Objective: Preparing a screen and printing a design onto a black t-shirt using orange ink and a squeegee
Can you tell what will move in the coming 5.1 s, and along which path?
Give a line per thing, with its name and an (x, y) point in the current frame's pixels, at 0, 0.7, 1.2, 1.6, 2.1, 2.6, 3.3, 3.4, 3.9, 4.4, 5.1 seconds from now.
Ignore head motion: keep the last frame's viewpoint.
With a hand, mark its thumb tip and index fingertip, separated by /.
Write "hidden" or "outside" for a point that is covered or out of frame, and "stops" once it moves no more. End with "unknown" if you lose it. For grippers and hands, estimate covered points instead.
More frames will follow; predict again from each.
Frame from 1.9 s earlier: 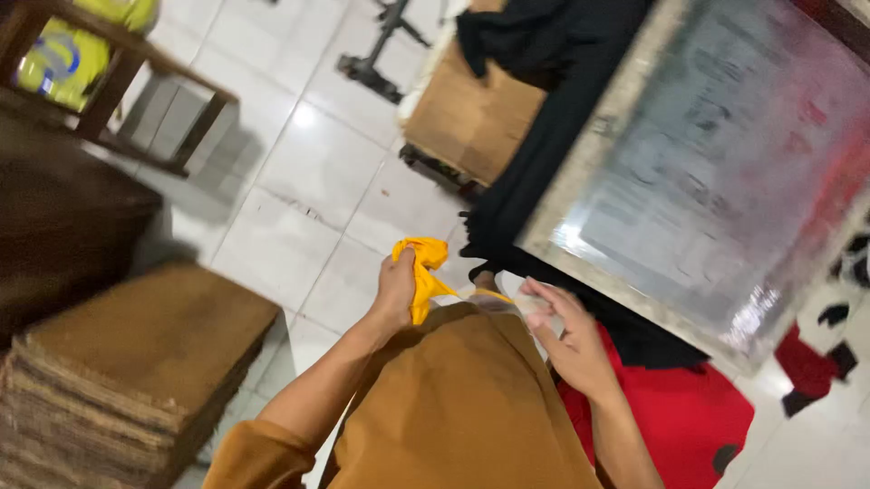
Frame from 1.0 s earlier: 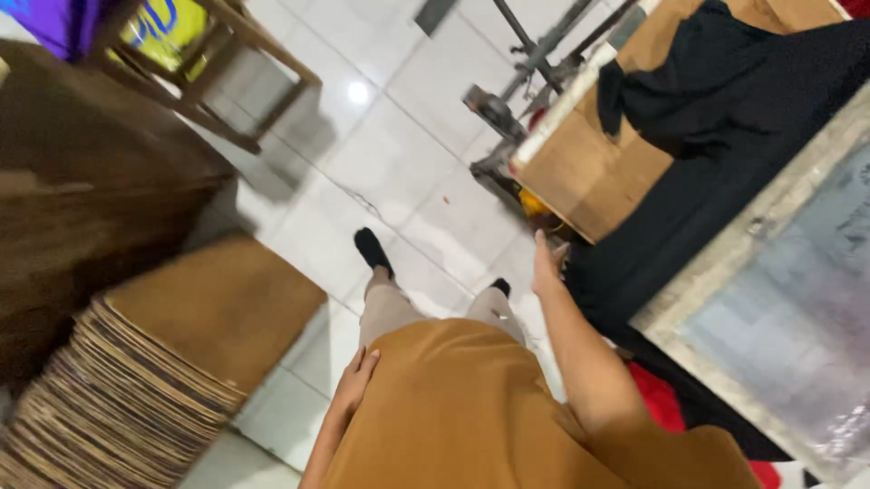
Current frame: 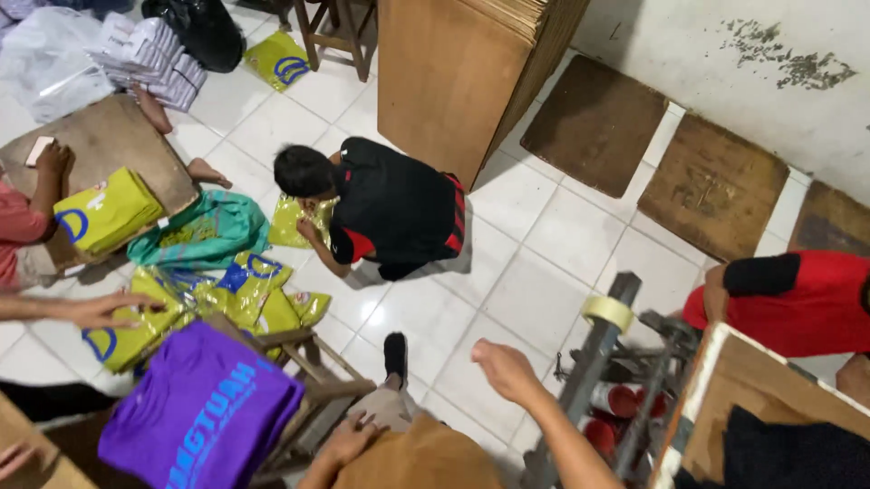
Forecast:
black pen: hidden hidden outside outside (550, 144) outside outside outside outside outside outside
left hand: (379, 423)/(365, 412) (365, 204)/(356, 204) unknown
right hand: (478, 360)/(479, 363) (502, 46)/(503, 41) outside outside (544, 144)/(554, 156) (613, 478)/(608, 471) outside outside outside outside outside

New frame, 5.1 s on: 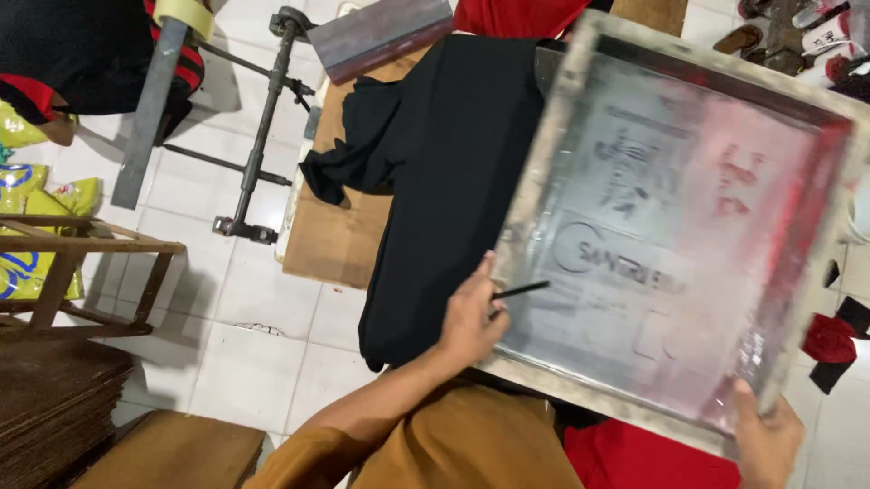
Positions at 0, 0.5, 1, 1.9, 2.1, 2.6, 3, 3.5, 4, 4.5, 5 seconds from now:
black pen: (514, 292) (647, 287) (418, 234) (429, 233) (419, 237) (395, 217) (403, 213) (403, 226) (423, 218) (419, 222) (410, 227)
wooden-framed printing screen: (676, 231) (784, 247) (569, 164) (574, 156) (574, 159) (547, 136) (555, 146) (555, 151) (562, 126) (558, 141) (558, 142)
left hand: (497, 307)/(492, 286) (607, 290)/(608, 280) (436, 239)/(427, 220) (445, 233)/(433, 236) (434, 237)/(424, 231) (416, 233)/(407, 239) (418, 231)/(407, 230) (411, 240)/(402, 199) (408, 224)/(398, 231) (411, 229)/(396, 232) (413, 230)/(405, 234)
right hand: (741, 382)/(741, 395) (826, 458)/(829, 473) (666, 286)/(675, 285) (664, 277)/(670, 281) (673, 282)/(678, 282) (660, 274)/(661, 259) (660, 275)/(664, 260) (646, 283)/(657, 274) (649, 278)/(652, 271) (648, 286)/(651, 277) (640, 286)/(650, 275)

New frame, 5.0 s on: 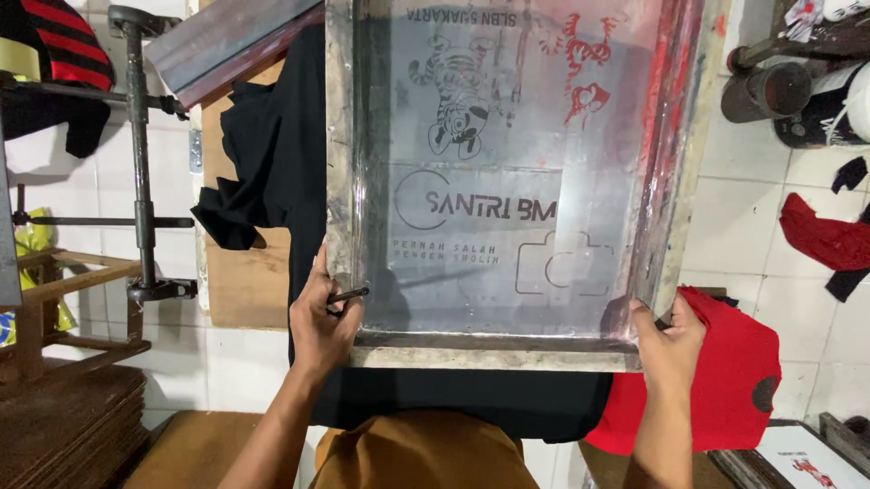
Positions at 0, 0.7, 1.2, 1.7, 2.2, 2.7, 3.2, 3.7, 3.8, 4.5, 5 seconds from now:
black pen: (345, 296) (337, 295) (338, 304) (340, 314) (346, 313) (417, 362) (500, 367) stops
left hand: (352, 298)/(340, 310) (350, 303)/(325, 255) (351, 305)/(332, 259) (353, 304)/(327, 257) (359, 301)/(332, 316) (429, 347)/(425, 340) (463, 369)/(460, 363) (464, 377)/(461, 372) stops
right hand: (631, 303)/(643, 289) (630, 327)/(655, 311) (626, 322)/(656, 312) (638, 334)/(658, 329) (637, 340)/(652, 331) (554, 360)/(574, 313) (478, 370)/(465, 358) (473, 371)/(463, 369) (472, 371)/(463, 368) (470, 366)/(461, 365) (459, 370)/(460, 364)

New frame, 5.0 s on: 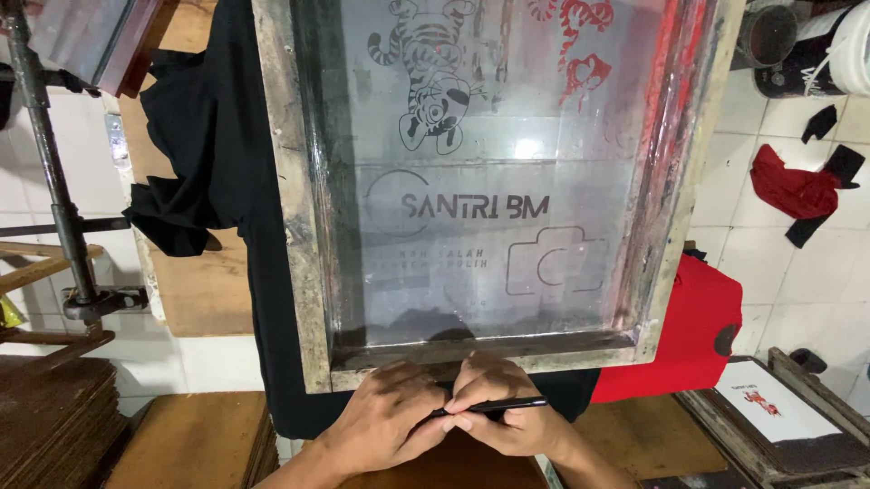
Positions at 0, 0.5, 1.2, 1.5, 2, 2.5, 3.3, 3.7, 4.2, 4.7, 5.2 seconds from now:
black pen: (492, 406) (489, 401) (354, 311) (301, 276) (311, 276) (310, 284) (302, 282) (308, 285) (312, 289) (406, 299) (533, 313)
wooden-framed printing screen: (487, 152) (487, 152) (487, 152) (487, 152) (499, 121) (499, 117) (492, 137) (500, 135) (507, 136) stops
left hand: (454, 417)/(448, 405) (453, 414)/(448, 407) (382, 380)/(385, 373) (334, 308)/(304, 302) (332, 299)/(317, 300) (331, 296)/(312, 303) (329, 299)/(309, 313) (329, 298)/(310, 312) (329, 300)/(311, 311) (435, 339)/(426, 323) (486, 332)/(474, 329)
right hand: (452, 418)/(452, 409) (461, 410)/(452, 404) (527, 384)/(522, 320) (540, 233)/(567, 178) (488, 230)/(447, 178) (484, 190)/(449, 163) (647, 242)/(681, 212) (648, 242)/(674, 208) (649, 244)/(678, 209) (506, 354)/(503, 288) (511, 321)/(485, 321)

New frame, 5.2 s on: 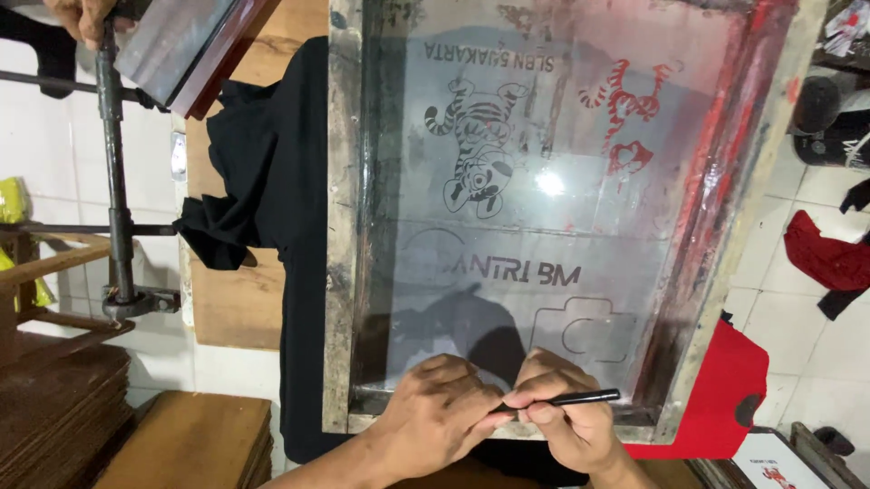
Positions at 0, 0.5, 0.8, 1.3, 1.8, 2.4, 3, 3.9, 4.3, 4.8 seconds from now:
black pen: (557, 401) (543, 411) (540, 431) (769, 353) (820, 270) (682, 207) (615, 135) (584, 138) stops
left hand: (510, 414)/(496, 405) (493, 432)/(479, 422) (484, 451)/(476, 438) (474, 397)/(466, 389) (490, 359)/(465, 356) (492, 254)/(476, 252) (501, 236)/(479, 203) (505, 230)/(482, 206) stops
right hand: (536, 409)/(508, 400) (520, 417)/(502, 407) (519, 442)/(501, 429) (768, 355)/(764, 329) (815, 259)/(808, 245) (647, 191)/(643, 179) (569, 131)/(565, 133) (536, 135)/(535, 143) stops

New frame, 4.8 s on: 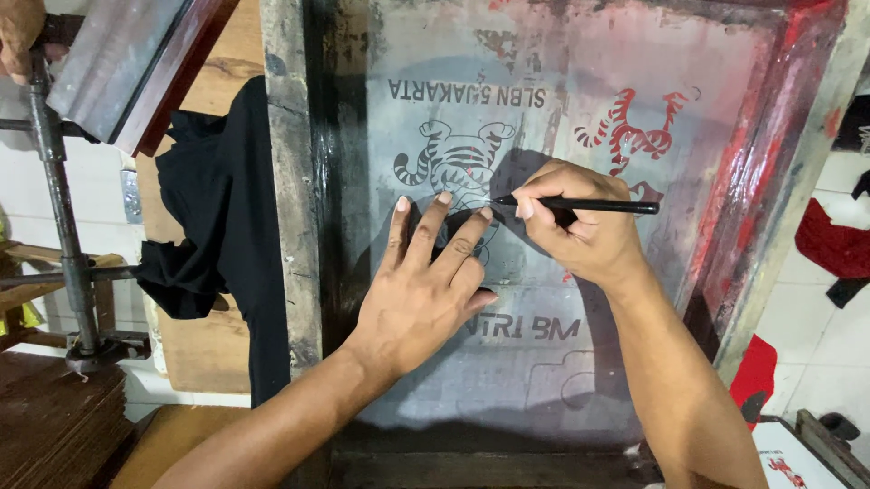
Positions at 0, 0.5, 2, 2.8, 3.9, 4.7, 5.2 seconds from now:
black pen: (575, 204) (603, 194) (564, 182) (563, 181) (601, 233) (598, 264) (564, 267)
left hand: (493, 291)/(462, 269) (492, 291)/(462, 269) (497, 296)/(460, 276) (496, 295)/(460, 275) (478, 293)/(455, 280) (481, 262)/(453, 255) (475, 259)/(450, 248)
right hand: (523, 192)/(524, 204) (546, 192)/(544, 186) (512, 192)/(503, 194) (513, 189)/(506, 194) (544, 215)/(546, 209) (552, 232)/(560, 226) (522, 230)/(522, 218)

